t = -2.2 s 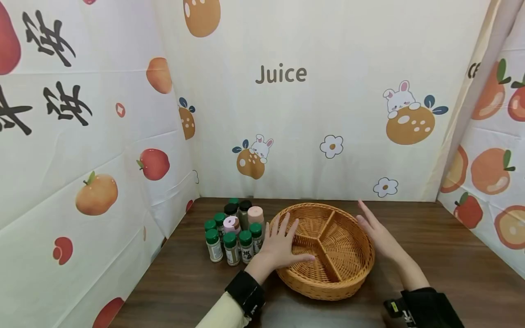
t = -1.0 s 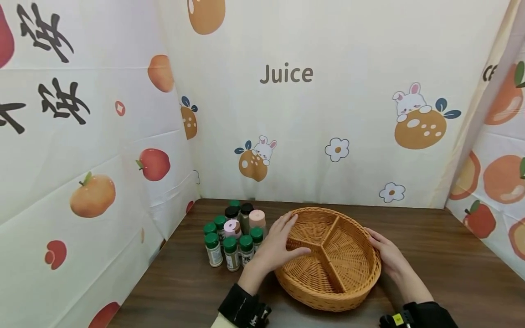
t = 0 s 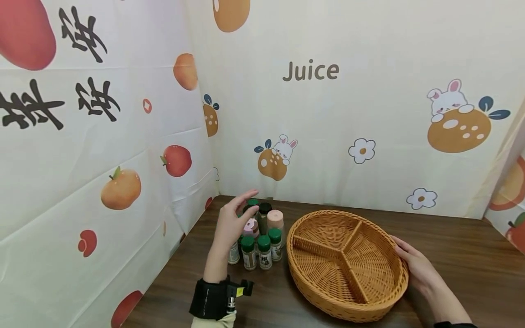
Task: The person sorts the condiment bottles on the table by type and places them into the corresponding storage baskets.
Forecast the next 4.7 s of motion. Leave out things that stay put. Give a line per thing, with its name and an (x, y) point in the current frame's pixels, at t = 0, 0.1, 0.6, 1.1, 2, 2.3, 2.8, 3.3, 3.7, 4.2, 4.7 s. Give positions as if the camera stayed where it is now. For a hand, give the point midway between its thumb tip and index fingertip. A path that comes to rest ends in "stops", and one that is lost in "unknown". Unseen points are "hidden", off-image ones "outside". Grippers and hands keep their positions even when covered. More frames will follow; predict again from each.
green-capped spice bottle: (276, 244) (276, 244) (276, 244) (276, 244) (278, 241) (278, 240) (280, 236) (292, 237) (316, 240) (339, 238) (350, 233)
left hand: (258, 199) (249, 198) (249, 205) (277, 229) (283, 233) (282, 230) (284, 228) (297, 228) (323, 232) (348, 230) (362, 224)

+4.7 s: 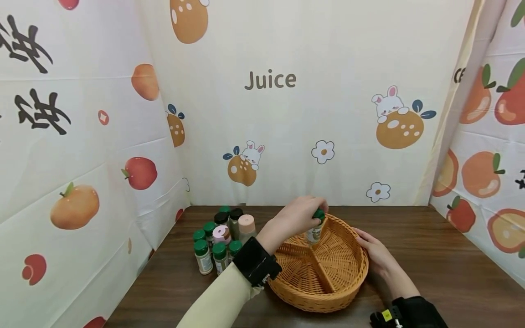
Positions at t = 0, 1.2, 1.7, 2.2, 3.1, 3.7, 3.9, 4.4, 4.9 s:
green-capped spice bottle: (315, 228) (332, 219) (331, 226) stops
left hand: (325, 219) (341, 210) (340, 217) (339, 218) (337, 213) (331, 214) (322, 216) (286, 216) (248, 234)

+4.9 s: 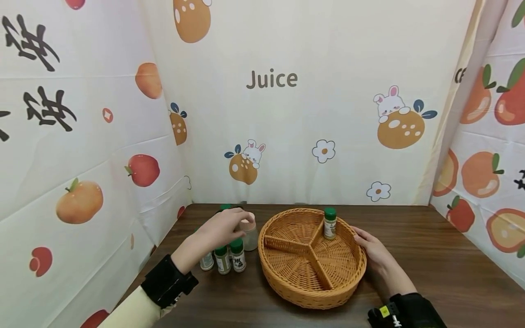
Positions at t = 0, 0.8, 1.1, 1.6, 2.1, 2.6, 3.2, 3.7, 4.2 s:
green-capped spice bottle: (238, 256) (238, 256) (241, 256) (242, 256) (254, 246) (259, 237) (294, 226) (322, 221) (334, 222)
left hand: (249, 231) (239, 247) (240, 249) (244, 249) (254, 240) (262, 230) (298, 219) (327, 214) (339, 215)

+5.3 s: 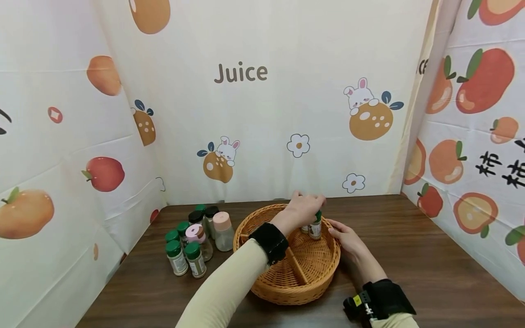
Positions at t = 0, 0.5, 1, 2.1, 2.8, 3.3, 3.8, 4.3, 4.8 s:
left hand: (323, 212) (324, 215) (313, 215) (285, 229) (269, 237) (257, 249) (243, 259) (228, 260) (202, 255)

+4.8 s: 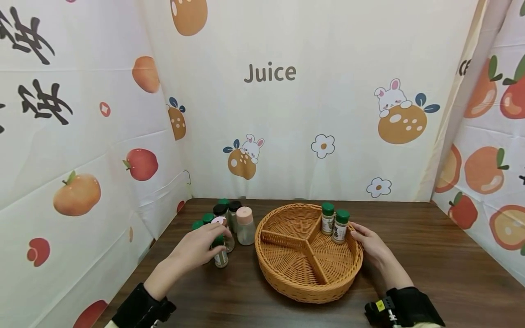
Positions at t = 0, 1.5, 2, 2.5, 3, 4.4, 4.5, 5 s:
green-capped spice bottle: (220, 253) (224, 252) (236, 254) (243, 254) (253, 248) (314, 236) (320, 236) (333, 236)
left hand: (227, 246) (223, 242) (233, 244) (241, 243) (252, 237) (320, 225) (325, 225) (341, 227)

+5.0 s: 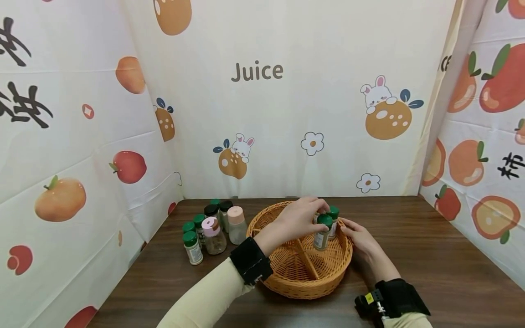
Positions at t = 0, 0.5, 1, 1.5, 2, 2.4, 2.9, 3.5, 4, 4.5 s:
green-capped spice bottle: (322, 232) (333, 233) stops
left hand: (330, 223) (342, 223) (342, 219) (342, 221) (337, 219) (318, 214) (275, 218) (232, 217) (199, 222) (191, 235)

